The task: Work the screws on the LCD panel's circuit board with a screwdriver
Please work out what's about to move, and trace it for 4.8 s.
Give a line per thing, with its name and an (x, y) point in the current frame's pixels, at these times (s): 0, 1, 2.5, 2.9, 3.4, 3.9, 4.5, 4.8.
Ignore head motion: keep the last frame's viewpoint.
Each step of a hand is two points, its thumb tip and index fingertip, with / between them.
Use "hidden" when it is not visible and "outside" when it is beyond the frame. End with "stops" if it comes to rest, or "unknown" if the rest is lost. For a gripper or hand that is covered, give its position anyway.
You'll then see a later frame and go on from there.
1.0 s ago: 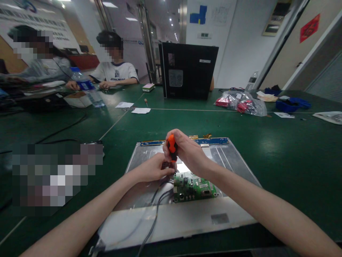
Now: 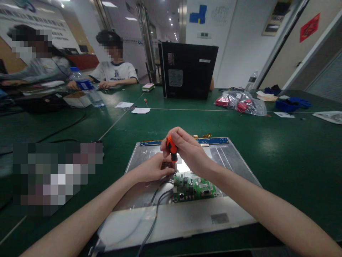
orange and black screwdriver: (173, 150) (179, 149) (181, 149) (180, 154) (179, 152) stops
right hand: (172, 134)/(171, 143) (166, 149)/(171, 157) (171, 150)/(176, 147) (172, 158)/(174, 148) (172, 157)/(174, 147) (169, 157)/(175, 149) (171, 151)/(174, 145) (170, 152)/(174, 144)

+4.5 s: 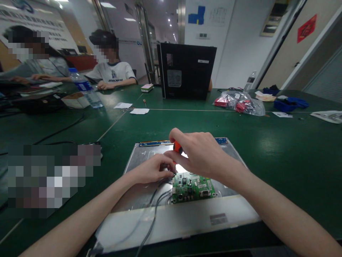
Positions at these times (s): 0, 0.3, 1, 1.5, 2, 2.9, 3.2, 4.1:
right hand: (169, 152)/(173, 145) (168, 153)/(173, 144) (170, 152)/(172, 145) (173, 152)/(170, 144) (175, 158)/(169, 145) (176, 156)/(170, 146) (174, 154)/(169, 146) (173, 155)/(169, 144)

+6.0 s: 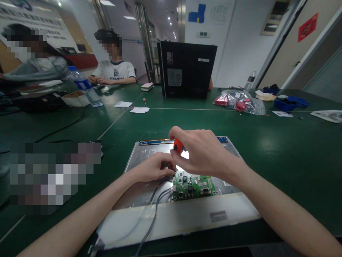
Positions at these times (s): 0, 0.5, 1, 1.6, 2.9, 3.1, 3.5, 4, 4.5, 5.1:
orange and black screwdriver: (178, 148) (177, 150) (177, 149) (178, 149) (188, 135) (188, 134) (188, 135) (203, 130) (230, 136) (229, 132)
left hand: (175, 174)/(174, 173) (174, 173)/(175, 173) (173, 173)/(175, 174) (174, 173)/(175, 173) (169, 159)/(172, 156) (171, 160)/(176, 157) (170, 159)/(173, 161) (169, 156)/(171, 157) (174, 155)/(176, 158) (203, 165)/(206, 168)
right hand: (174, 152)/(173, 143) (168, 153)/(169, 141) (169, 152)/(171, 142) (173, 152)/(172, 144) (184, 136)/(183, 127) (183, 136)/(182, 128) (183, 137)/(182, 129) (197, 131)/(198, 120) (229, 143)/(222, 134) (228, 138)/(220, 130)

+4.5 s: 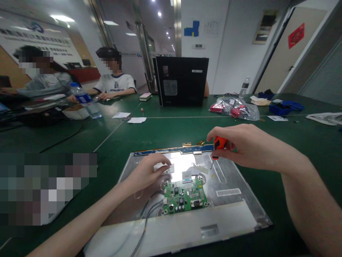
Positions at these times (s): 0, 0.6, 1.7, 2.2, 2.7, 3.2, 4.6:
orange and black screwdriver: (217, 147) (217, 143) (208, 153) (204, 156) stops
left hand: (168, 166)/(169, 168) (197, 175)/(199, 178) (197, 178)/(202, 180) (197, 177)/(199, 179) (197, 178)/(199, 178) stops
right hand: (216, 154)/(209, 145) (216, 149)/(209, 141) (207, 159)/(203, 155) (204, 161)/(200, 157) (202, 163)/(197, 159) (202, 164)/(199, 161) (202, 163)/(196, 159)

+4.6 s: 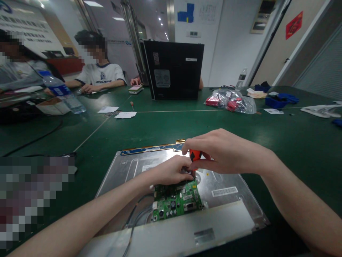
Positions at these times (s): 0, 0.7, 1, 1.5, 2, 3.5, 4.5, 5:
right hand: (195, 164)/(188, 160) (192, 158)/(194, 153) (193, 165)/(197, 152) (193, 159)/(197, 153) (195, 162)/(195, 151) (199, 164)/(198, 161) (197, 163)/(197, 157) (197, 167)/(195, 158)

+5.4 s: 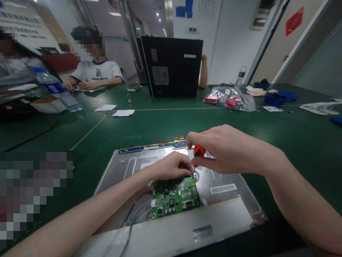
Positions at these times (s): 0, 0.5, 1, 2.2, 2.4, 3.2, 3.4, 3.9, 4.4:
right hand: (196, 159)/(196, 154) (196, 160)/(197, 153) (193, 161)/(203, 154) (195, 163)/(199, 156) (200, 163)/(196, 157) (195, 158)/(193, 154) (197, 161)/(197, 157) (196, 161)/(197, 156) (195, 159)/(196, 155)

